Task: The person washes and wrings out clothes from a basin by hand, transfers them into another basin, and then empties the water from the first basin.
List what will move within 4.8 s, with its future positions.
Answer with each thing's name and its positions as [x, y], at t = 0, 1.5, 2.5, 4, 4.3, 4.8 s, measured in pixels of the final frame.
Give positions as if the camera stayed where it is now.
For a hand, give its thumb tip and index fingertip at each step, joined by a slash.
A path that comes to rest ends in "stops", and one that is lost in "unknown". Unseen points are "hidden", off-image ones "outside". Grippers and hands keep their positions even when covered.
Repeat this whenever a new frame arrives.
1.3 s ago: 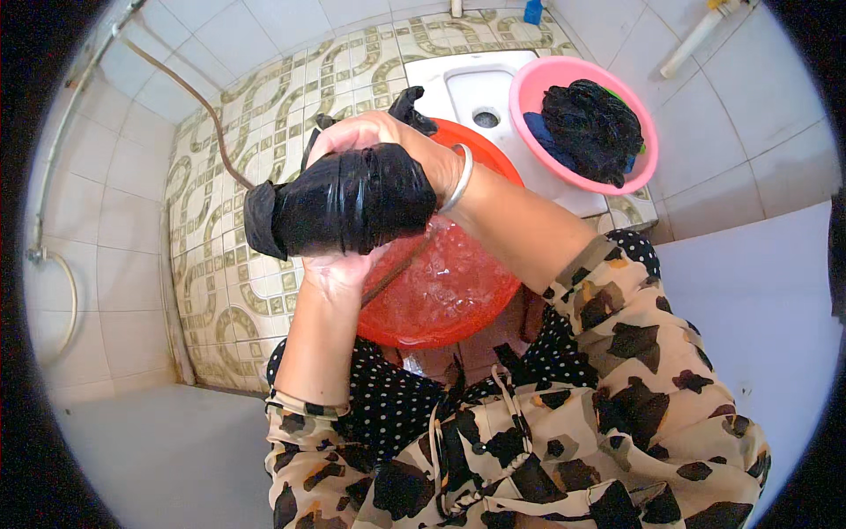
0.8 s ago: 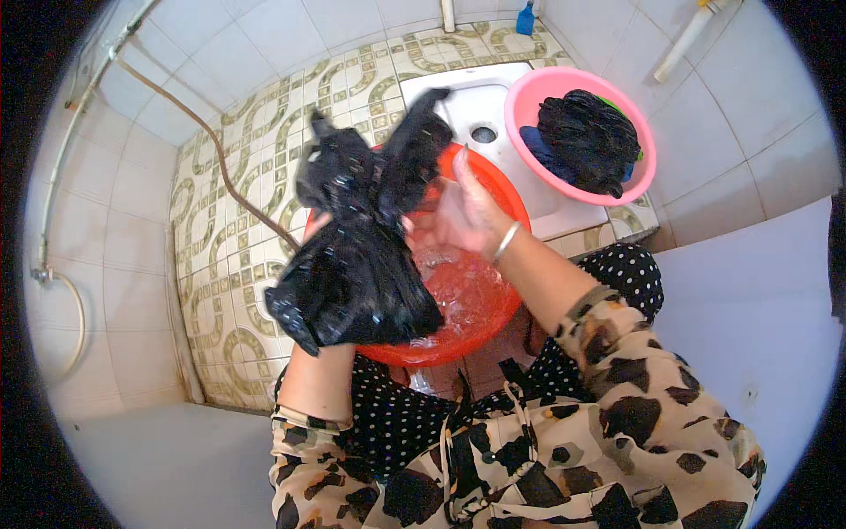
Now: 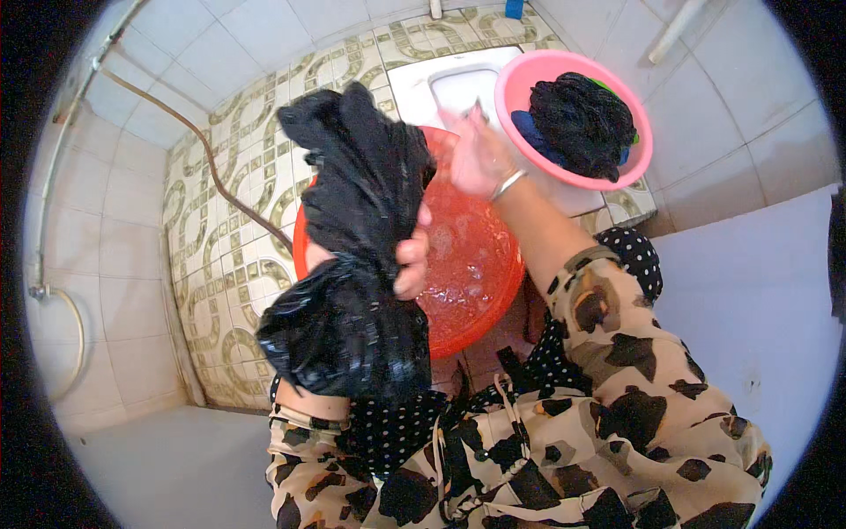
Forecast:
wet black garment: [364, 245] [333, 144] [436, 226] [341, 104] [328, 110] [423, 181]
left hand: [370, 197]/[433, 214] [298, 161]/[353, 156] [443, 245]/[437, 212] [221, 198]/[251, 150] [208, 190]/[252, 125] [485, 261]/[466, 209]
right hand: [483, 96]/[423, 108] [324, 144]/[293, 84] [432, 193]/[422, 185] [328, 40]/outside outside [410, 144]/[406, 161]

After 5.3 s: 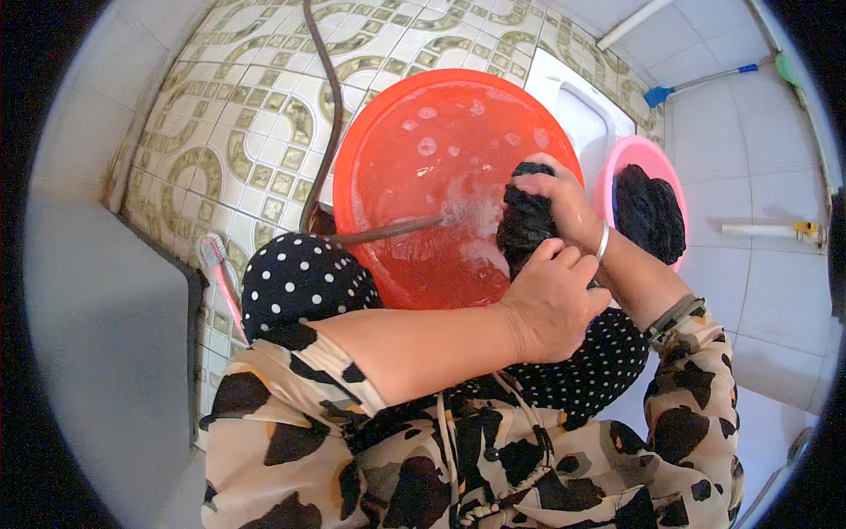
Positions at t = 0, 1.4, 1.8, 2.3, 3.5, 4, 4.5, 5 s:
wet black garment: [529, 231] [561, 143] [552, 141] [594, 172] [628, 160] [557, 103] [542, 101] [471, 148]
left hand: [575, 328]/[596, 299] [476, 31]/[502, 49] [472, 32]/[494, 51] [641, 291]/[663, 279] [679, 199]/[701, 161] [480, 43]/[495, 47] [479, 46]/[465, 36] [422, 116]/[395, 121]
right hand: [523, 180]/[520, 173] [656, 183]/[651, 137] [631, 157]/[624, 146] [588, 129]/[571, 125] [641, 68]/[577, 71] [669, 147]/[615, 95] [625, 112]/[602, 99] [514, 158]/[533, 131]

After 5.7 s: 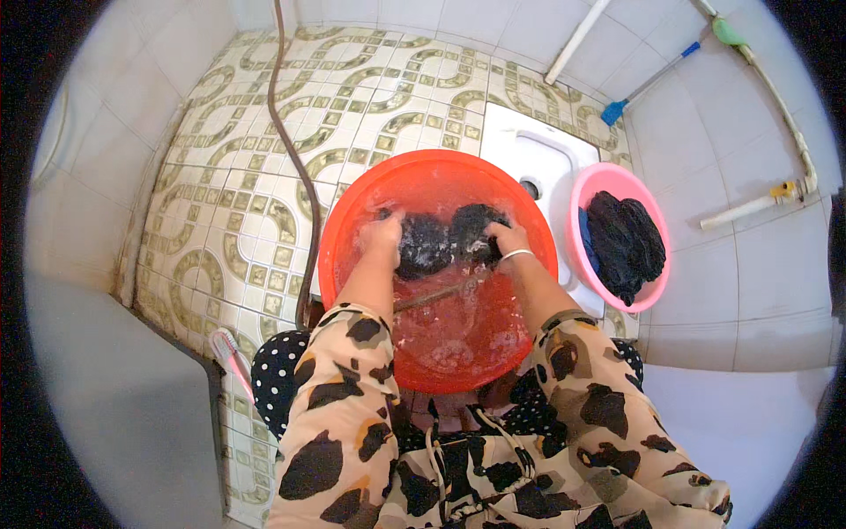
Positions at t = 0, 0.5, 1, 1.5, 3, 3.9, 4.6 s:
wet black garment: [446, 238] [558, 242] [421, 338] [487, 313] [617, 300] [522, 324] [560, 241]
left hand: [401, 214]/[386, 220] [521, 206]/[528, 187] [557, 339]/[555, 329] [539, 302]/[567, 283] [511, 272]/[550, 234] [544, 398]/[538, 394] [430, 166]/[448, 176]
right hand: [487, 228]/[491, 214] [522, 179]/[494, 184] [461, 226]/[452, 200] [474, 197]/[478, 177] [566, 205]/[533, 207] [486, 294]/[478, 285] [569, 223]/[543, 207]

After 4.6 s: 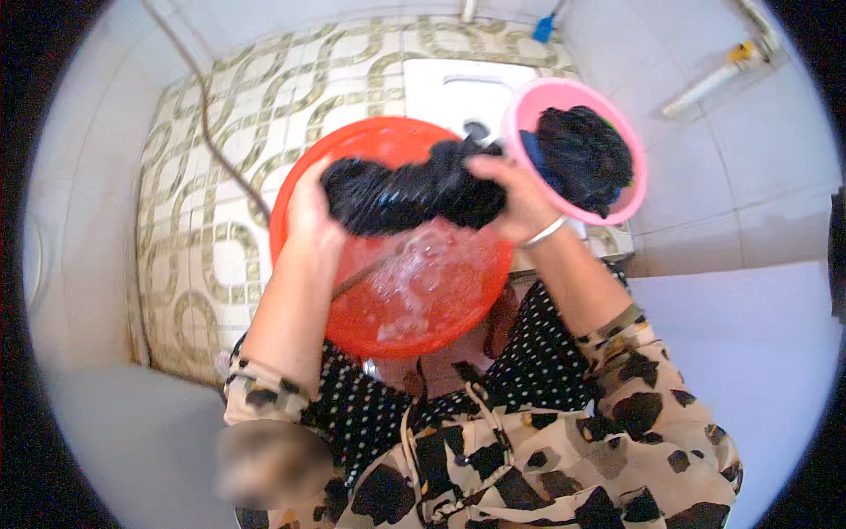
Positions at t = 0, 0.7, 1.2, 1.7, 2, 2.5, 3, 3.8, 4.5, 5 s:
wet black garment: [412, 193] [581, 159] [575, 164] [549, 184] stops
red plastic basin: [394, 245] [394, 245] [394, 245] [394, 245] [387, 240] [364, 218] [378, 216] [334, 185] [353, 171] [379, 171]
brown rubber hose: [222, 159] [234, 162] [242, 192] [239, 204] [229, 206] [211, 204] [211, 196] [190, 212] [170, 310] [177, 296]
left hand: [326, 154]/[346, 157] [359, 283]/[350, 279] [276, 240]/[276, 261] [277, 243]/[275, 264] [278, 234]/[277, 256] [253, 218]/[261, 241] [262, 217]/[270, 238] [270, 207]/[273, 223] [284, 205]/[283, 217] [309, 196]/[308, 197]
right hand: [472, 161]/[446, 153] [582, 169]/[610, 165] [573, 181]/[605, 165] [481, 257]/[486, 253] [465, 289]/[462, 284] [462, 239]/[451, 225] [484, 238]/[471, 220] [379, 104]/[380, 106] [464, 165]/[456, 147] [500, 164]/[492, 156]

